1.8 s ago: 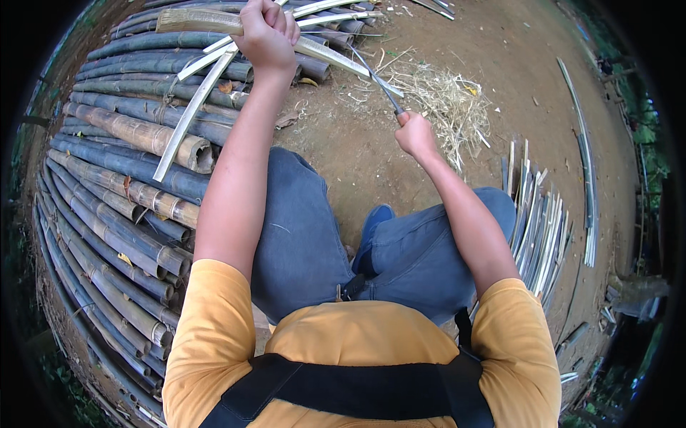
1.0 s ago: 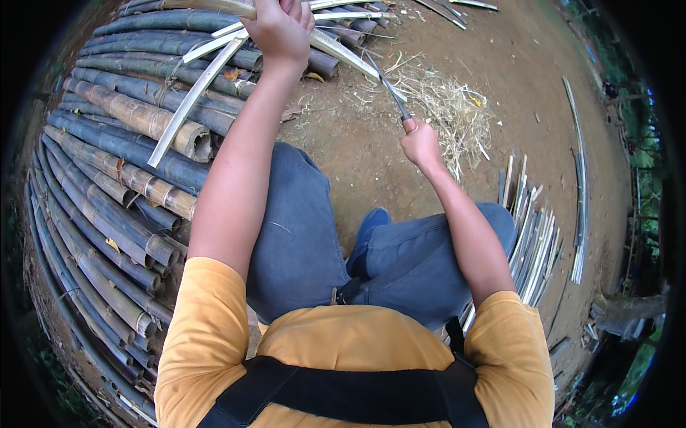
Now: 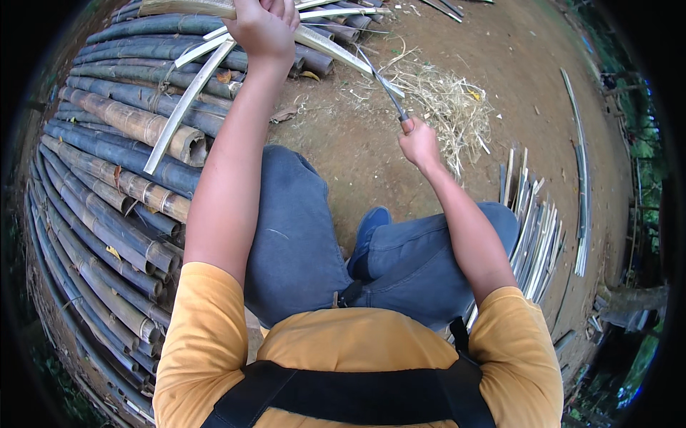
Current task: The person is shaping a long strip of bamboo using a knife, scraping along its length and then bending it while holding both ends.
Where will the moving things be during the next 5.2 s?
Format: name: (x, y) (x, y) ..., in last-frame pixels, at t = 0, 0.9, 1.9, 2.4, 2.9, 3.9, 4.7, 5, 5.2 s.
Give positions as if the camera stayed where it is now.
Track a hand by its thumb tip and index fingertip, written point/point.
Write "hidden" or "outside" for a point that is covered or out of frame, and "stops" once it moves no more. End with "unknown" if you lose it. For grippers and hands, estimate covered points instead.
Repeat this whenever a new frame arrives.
knife with wooden handle: (390, 93) (388, 91) (389, 91) (394, 99) (400, 105) (378, 65) (384, 79) (372, 80) (397, 94)
right hand: (405, 127)/(407, 130) (402, 125)/(404, 126) (399, 125)/(402, 123) (402, 124)/(405, 127) (406, 126)/(409, 131) (394, 104)/(399, 104) (402, 118)/(404, 122) (396, 118)/(397, 122) (407, 123)/(406, 131)

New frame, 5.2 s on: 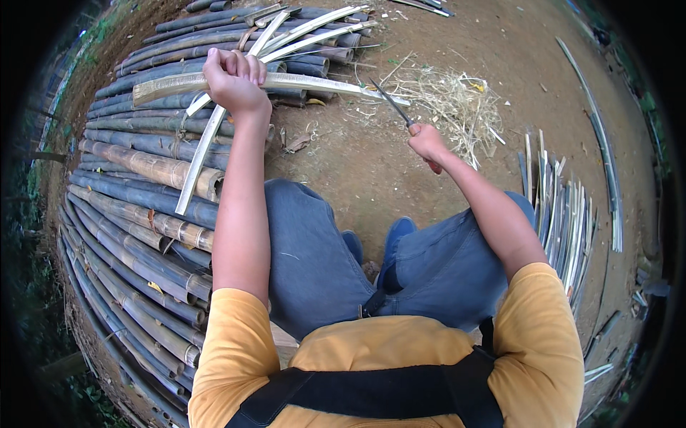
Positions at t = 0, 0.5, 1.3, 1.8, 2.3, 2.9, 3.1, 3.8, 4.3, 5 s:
long pale bamboo strip: (277, 80) (274, 81) (281, 78) (267, 69) (234, 82) (283, 76) stops
knife with wooden handle: (396, 106) (370, 97) (382, 103) (396, 99) (385, 87) (372, 70) (337, 88) (337, 89) (319, 95) (323, 94)
left hand: (211, 49)/(232, 69) (206, 54)/(226, 71) (211, 50)/(230, 67) (216, 45)/(239, 51) (162, 68)/(183, 67) (208, 62)/(244, 73) (207, 59)/(242, 75) (192, 63)/(223, 85) (181, 69)/(211, 89) (174, 71)/(205, 90)
right hand: (411, 132)/(413, 140) (399, 127)/(402, 133) (409, 130)/(412, 134) (412, 123)/(419, 131) (410, 127)/(415, 126) (401, 123)/(408, 122) (378, 136)/(383, 133) (374, 132)/(376, 132) (373, 133)/(373, 130) (360, 129)/(363, 131)

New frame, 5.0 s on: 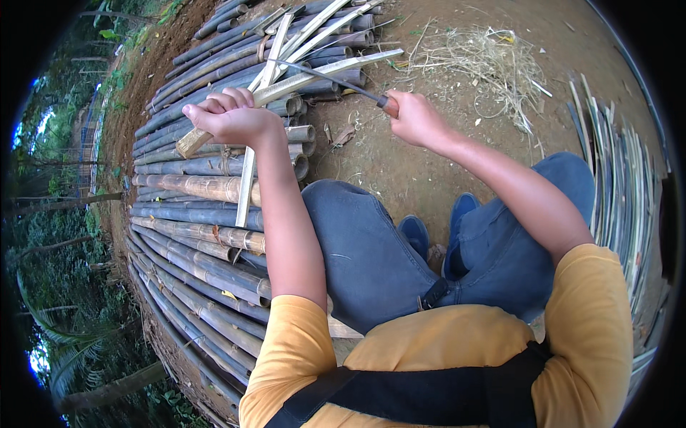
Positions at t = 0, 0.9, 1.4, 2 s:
knife with wooden handle: (346, 85) (362, 78) (362, 77) (341, 75)
right hand: (395, 111)/(398, 112) (402, 104)/(405, 101) (401, 111)/(403, 106) (375, 113)/(377, 108)

